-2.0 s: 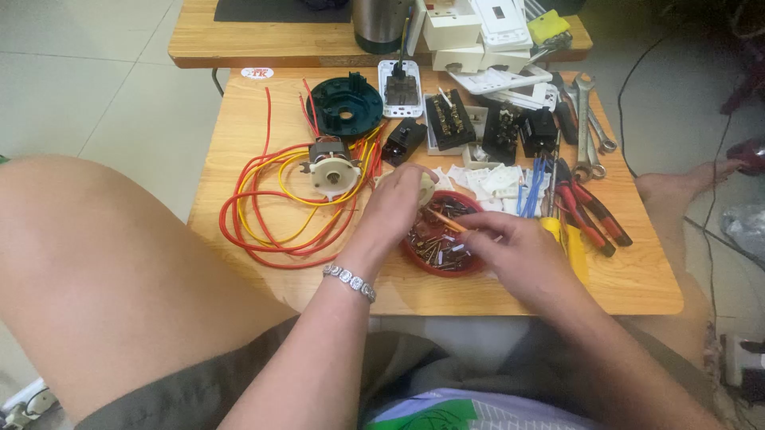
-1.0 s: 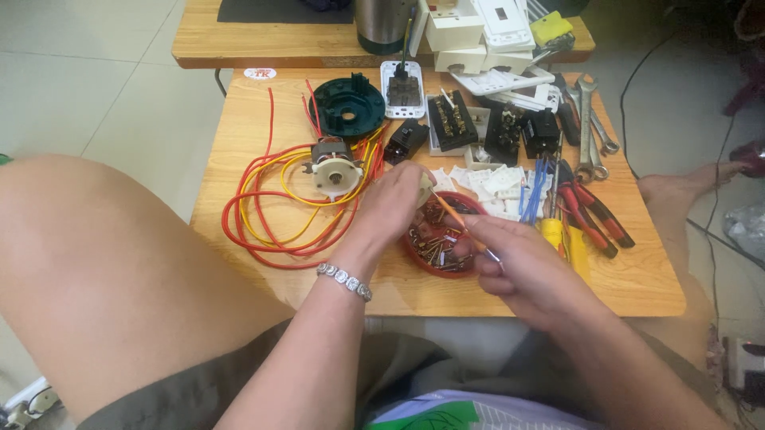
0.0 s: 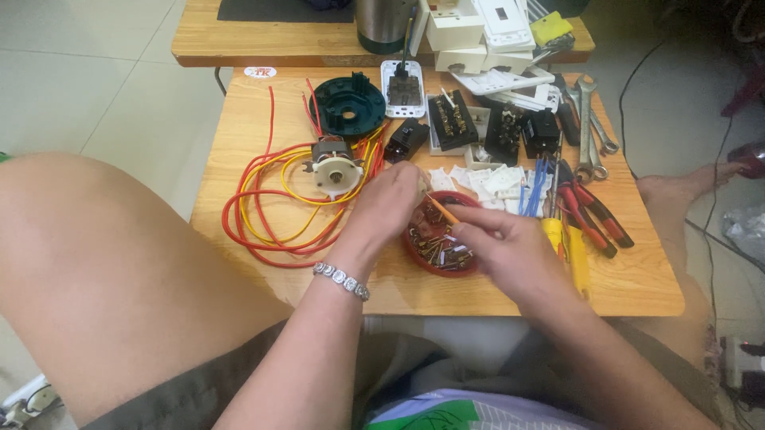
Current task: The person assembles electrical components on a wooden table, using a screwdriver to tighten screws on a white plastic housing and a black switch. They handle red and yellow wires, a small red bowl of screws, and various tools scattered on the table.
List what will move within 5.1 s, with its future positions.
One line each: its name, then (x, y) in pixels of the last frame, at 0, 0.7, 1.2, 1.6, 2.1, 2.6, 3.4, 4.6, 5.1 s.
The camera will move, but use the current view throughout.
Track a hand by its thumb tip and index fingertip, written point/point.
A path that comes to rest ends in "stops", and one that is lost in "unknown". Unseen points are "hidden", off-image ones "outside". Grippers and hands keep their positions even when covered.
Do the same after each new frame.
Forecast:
orange screwdriver: (449, 216) (453, 219) (455, 218) (456, 221) (459, 223) (464, 223) (462, 224) (447, 219) (447, 219)
left hand: (413, 172)/(429, 193) (417, 176)/(429, 194) (417, 176)/(433, 202) (420, 180)/(429, 208) (421, 177)/(431, 205) (425, 179)/(430, 204) (423, 181)/(436, 198) (412, 156)/(431, 154) (411, 158)/(433, 154)
right hand: (462, 231)/(453, 216) (470, 230)/(461, 219) (473, 228)/(462, 223) (471, 233)/(459, 225) (463, 246)/(464, 220) (466, 246)/(463, 215) (461, 248)/(460, 219) (460, 231)/(452, 217) (463, 228)/(453, 217)

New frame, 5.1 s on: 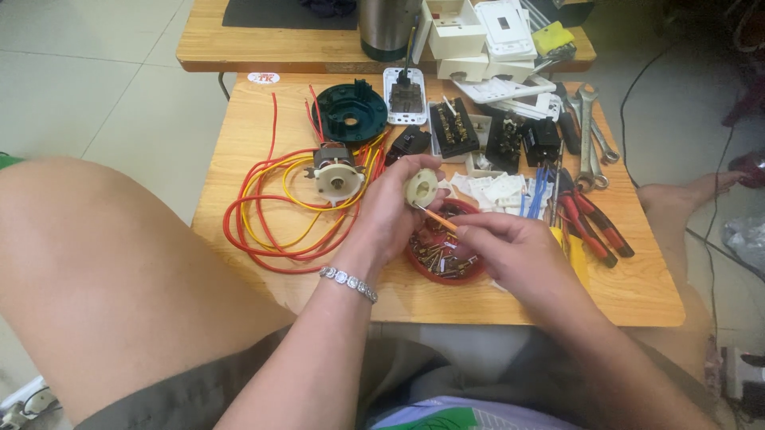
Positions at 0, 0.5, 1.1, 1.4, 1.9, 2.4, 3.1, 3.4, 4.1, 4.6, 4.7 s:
orange screwdriver: (448, 226) (459, 241) (442, 226) (440, 225) (437, 222) (458, 245) (448, 232) (434, 223) (444, 228) (446, 227) (458, 230)
right hand: (464, 235)/(454, 223) (461, 226)/(446, 234) (457, 226)/(440, 227) (444, 243)/(438, 224) (451, 236)/(436, 224) (460, 234)/(445, 225) (457, 239)/(444, 215) (457, 247)/(435, 218) (460, 240)/(447, 233) (461, 241)/(450, 230) (458, 251)/(456, 225)

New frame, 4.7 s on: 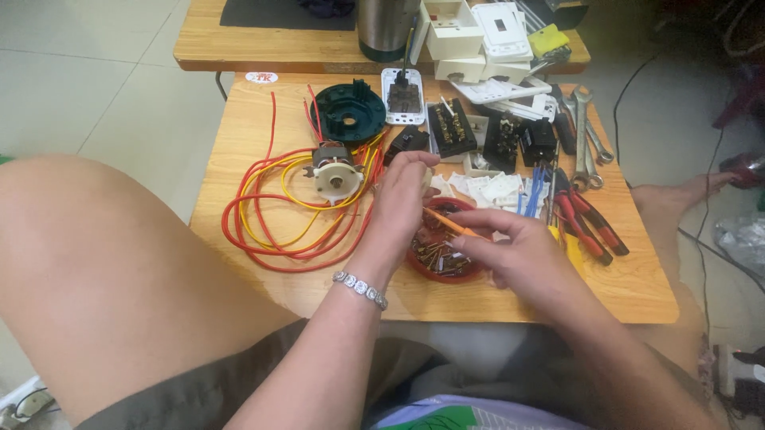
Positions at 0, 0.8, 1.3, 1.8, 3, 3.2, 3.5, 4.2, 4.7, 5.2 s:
orange screwdriver: (458, 228) (454, 224) (454, 222) (463, 214) (480, 246) (482, 250) (486, 250) (486, 244) (490, 249) (478, 242)
cream plastic ring cover: (426, 180) (425, 184) (427, 183) (424, 181) (410, 183) stops
left hand: (421, 170)/(437, 161) (418, 166)/(439, 160) (419, 167)/(438, 160) (416, 165)/(436, 158) (403, 155)/(408, 157) (404, 161)/(415, 159) stops
right hand: (458, 249)/(456, 223) (466, 237)/(459, 219) (465, 235)/(456, 218) (483, 226)/(469, 211) (499, 249)/(498, 247) (502, 256)/(503, 248) (502, 255)/(505, 251) (502, 248)/(507, 246) (508, 252)/(512, 252) (494, 246)/(495, 247)

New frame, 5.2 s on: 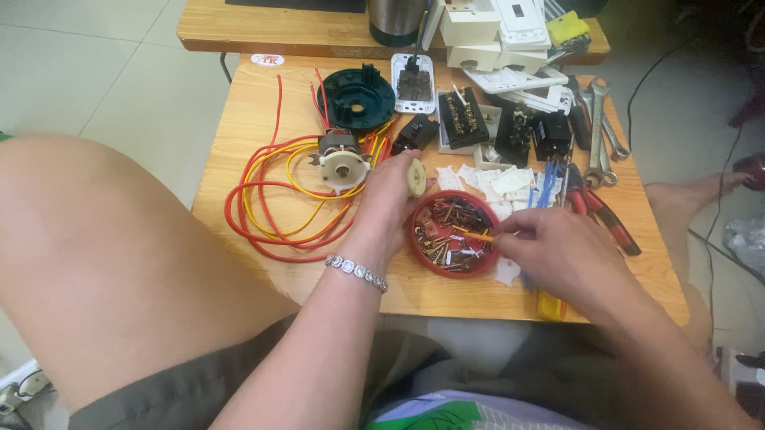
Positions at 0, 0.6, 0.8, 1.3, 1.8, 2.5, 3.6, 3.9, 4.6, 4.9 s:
orange screwdriver: (483, 238) (467, 241) (468, 245) (462, 242) (459, 240) (444, 162) (459, 153) (447, 152) (449, 145) (438, 140)
cream plastic ring cover: (416, 178) (415, 177) (415, 177) (417, 176) (417, 179) (426, 167) (445, 168) (431, 170) hidden hidden
cream gear carrier disc: hidden hidden hidden hidden hidden hidden (402, 170) (388, 145) (390, 148) (401, 165)
small cream gear: hidden hidden hidden hidden hidden hidden (409, 174) (395, 150) (398, 153) (411, 168)
small cream gear: hidden hidden hidden hidden hidden hidden (399, 156) (385, 129) (386, 133) (399, 150)
small cream gear: hidden hidden hidden hidden hidden hidden (393, 174) (380, 150) (381, 152) (393, 168)
left hand: (408, 156)/(421, 153) (410, 148)/(415, 151) (408, 148)/(414, 150) (408, 149)/(414, 150) (412, 150)/(415, 152) (421, 149)/(423, 141) (386, 142)/(402, 138) (370, 114)/(383, 107) (365, 119)/(388, 114) (376, 138)/(400, 129)
right hand: (499, 242)/(499, 244) (485, 249)/(483, 246) (486, 252)/(481, 250) (476, 252)/(476, 248) (472, 249)/(473, 245) (412, 189)/(433, 153) (449, 177)/(457, 165) (439, 173)/(441, 169) (434, 170)/(434, 158) (420, 167)/(417, 157)

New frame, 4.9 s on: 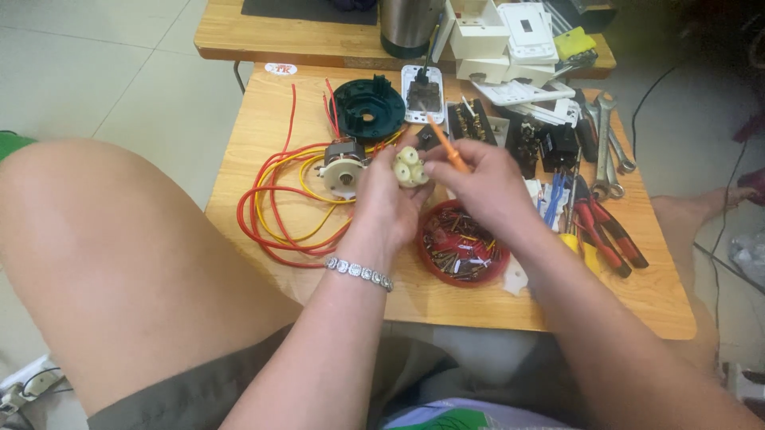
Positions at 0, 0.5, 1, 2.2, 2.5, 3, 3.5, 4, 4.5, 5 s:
orange screwdriver: (448, 147) (444, 154) (441, 162) (457, 163) (460, 160) (441, 155) (449, 148) (480, 140) (453, 160) (435, 153)
cream gear carrier disc: (410, 171) (410, 180) (412, 177) (403, 179) (403, 182) (419, 188) (427, 190) (417, 183) (405, 175) (420, 185)
small cream gear: (420, 174) (420, 183) (420, 181) (432, 185) hidden hidden hidden hidden hidden hidden
small cream gear: (409, 156) (409, 167) (410, 164) (400, 166) (400, 169) (421, 175) (431, 176) (456, 166) (439, 185) hidden
left hand: (387, 144)/(409, 136) (385, 155)/(409, 148) (388, 155)/(412, 144) (395, 149)/(402, 150) (398, 148)/(403, 154) (413, 155)/(431, 155) (418, 151)/(424, 166) (397, 152)/(418, 162) (388, 154)/(399, 158) (405, 156)/(420, 158)
right hand: (430, 173)/(427, 163) (423, 179)/(426, 167) (415, 192)/(423, 171) (434, 188)/(438, 180) (440, 184)/(441, 175) (424, 173)/(422, 166) (432, 168)/(430, 171) (464, 164)/(464, 165) (445, 185)/(447, 181) (423, 172)/(422, 158)

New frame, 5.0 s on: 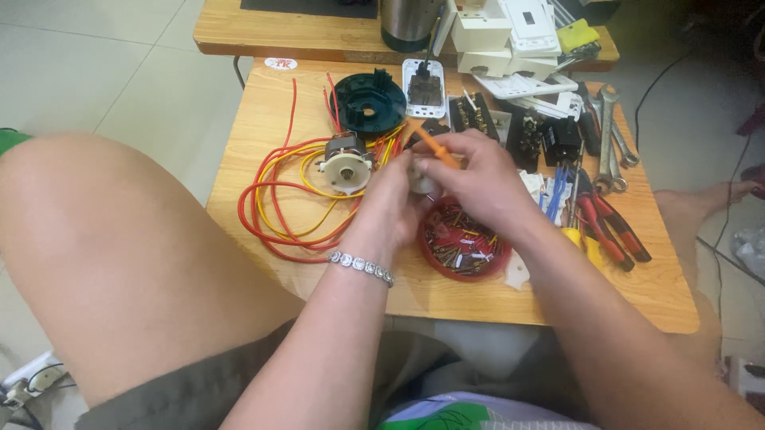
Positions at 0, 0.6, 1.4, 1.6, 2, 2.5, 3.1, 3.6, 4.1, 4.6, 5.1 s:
orange screwdriver: (435, 147) (443, 146) (444, 148) (441, 149) (449, 145) (441, 154) (456, 141) (456, 153) (455, 137) (470, 136) (455, 152)
cream gear carrier disc: (421, 179) (432, 181) (434, 181) (433, 181) (432, 183) (421, 171) (418, 168) (411, 157) (416, 158) (441, 156) (428, 177)
small cream gear: hidden hidden hidden hidden hidden (423, 186) (435, 172) hidden hidden hidden hidden
left hand: (405, 151)/(420, 152) (419, 146)/(432, 155) (421, 142)/(427, 161) (420, 140)/(424, 161) (427, 138)/(428, 161) (401, 141)/(415, 158) (394, 138)/(407, 155) (385, 130)/(400, 147) (392, 127)/(408, 149) (385, 141)/(405, 139) (365, 144)/(387, 144)
right hand: (424, 166)/(422, 152) (419, 179)/(423, 160) (434, 178)/(437, 159) (429, 178)/(434, 158) (432, 179)/(438, 165) (425, 184)/(426, 178) (441, 168)/(435, 164) (441, 179)/(446, 176) (436, 154)/(438, 151) (457, 150)/(458, 157) (438, 178)/(447, 180)

